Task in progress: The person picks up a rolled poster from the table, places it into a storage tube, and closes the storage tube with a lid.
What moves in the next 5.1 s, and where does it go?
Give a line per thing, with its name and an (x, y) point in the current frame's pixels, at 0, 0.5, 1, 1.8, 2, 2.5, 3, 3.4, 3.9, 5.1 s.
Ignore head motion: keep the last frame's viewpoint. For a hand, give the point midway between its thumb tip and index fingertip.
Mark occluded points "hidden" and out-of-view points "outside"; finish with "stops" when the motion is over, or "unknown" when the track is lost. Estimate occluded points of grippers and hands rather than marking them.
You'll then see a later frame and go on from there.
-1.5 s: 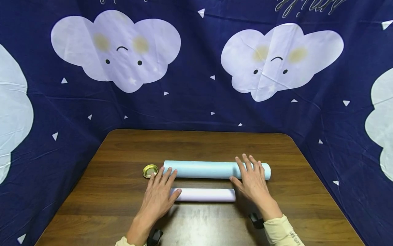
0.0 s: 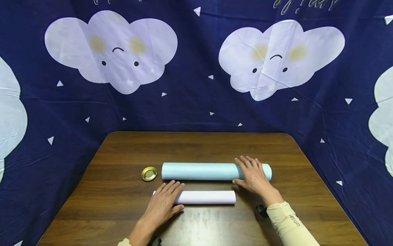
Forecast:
white rolled poster: (194, 197) (194, 197) (194, 197) (193, 198) (193, 197) (192, 195) (191, 194) (188, 193) (185, 191) (171, 189)
light blue storage tube: (217, 172) (217, 172) (217, 172) (217, 172) (217, 172) (217, 172) (217, 172) (220, 171) (225, 167) (245, 165)
left hand: (184, 196) (184, 197) (183, 197) (183, 198) (182, 198) (180, 196) (178, 194) (176, 194) (173, 193) (159, 189)
right hand: (235, 170) (236, 171) (235, 171) (235, 172) (235, 172) (235, 172) (235, 172) (238, 172) (244, 169) (265, 168)

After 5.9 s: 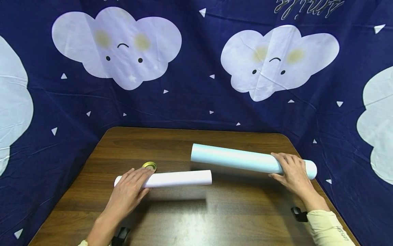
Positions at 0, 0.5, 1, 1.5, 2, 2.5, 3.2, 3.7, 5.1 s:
white rolled poster: (163, 180) (152, 177) (143, 173) (141, 166) (143, 163) (147, 162) (156, 161) (163, 162) (169, 164)
light blue storage tube: (253, 161) (260, 162) (265, 163) (266, 164) (264, 165) (260, 165) (256, 165) (253, 164) (241, 164)
left hand: (151, 182) (141, 179) (134, 173) (131, 167) (133, 163) (137, 163) (145, 163) (152, 163) (165, 164)
right hand: (272, 165) (280, 166) (285, 168) (285, 168) (284, 168) (282, 168) (279, 167) (274, 166) (264, 166)

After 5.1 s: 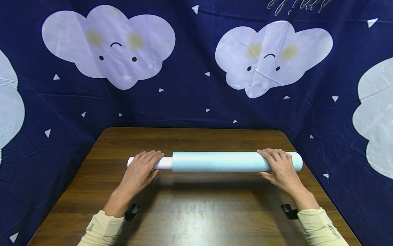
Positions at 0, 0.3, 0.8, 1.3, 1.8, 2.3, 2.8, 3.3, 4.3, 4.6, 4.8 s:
left hand: (161, 164) (162, 164) (164, 164) (167, 164) (169, 164) (165, 165) (150, 164) (143, 166) (145, 167) stops

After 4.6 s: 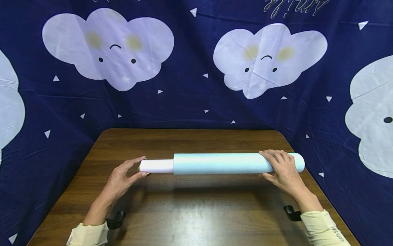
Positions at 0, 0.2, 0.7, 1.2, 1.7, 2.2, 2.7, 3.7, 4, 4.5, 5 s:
white rolled poster: (157, 166) (158, 166) (161, 166) (163, 166) (166, 167) (168, 168) (169, 168) hidden hidden hidden hidden
left hand: (145, 167) (147, 167) (153, 167) (158, 167) (164, 168) (168, 169) (170, 169) (172, 169) (172, 168) (162, 166) (152, 163)

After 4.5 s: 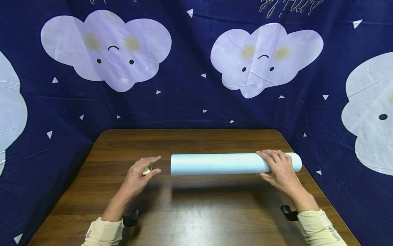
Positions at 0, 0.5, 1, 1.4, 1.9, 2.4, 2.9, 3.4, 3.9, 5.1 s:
round gold lid: (147, 170) (147, 170) (147, 170) (147, 170) (147, 168) (147, 168) (148, 168) (147, 168) (146, 167) (143, 163)
left hand: (161, 165) (150, 162) (147, 161) (146, 163) (146, 164) (147, 166) (146, 167) (147, 167) (146, 167) (145, 162)

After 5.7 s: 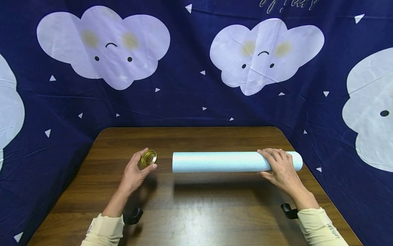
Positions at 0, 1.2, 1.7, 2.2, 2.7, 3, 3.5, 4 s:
round gold lid: (149, 159) (168, 161) (169, 161) (168, 161) (168, 162) (169, 162) (169, 165) (171, 162)
left hand: (152, 157) (168, 160) (171, 161) (171, 161) (171, 161) (170, 161) (169, 165) (172, 161)

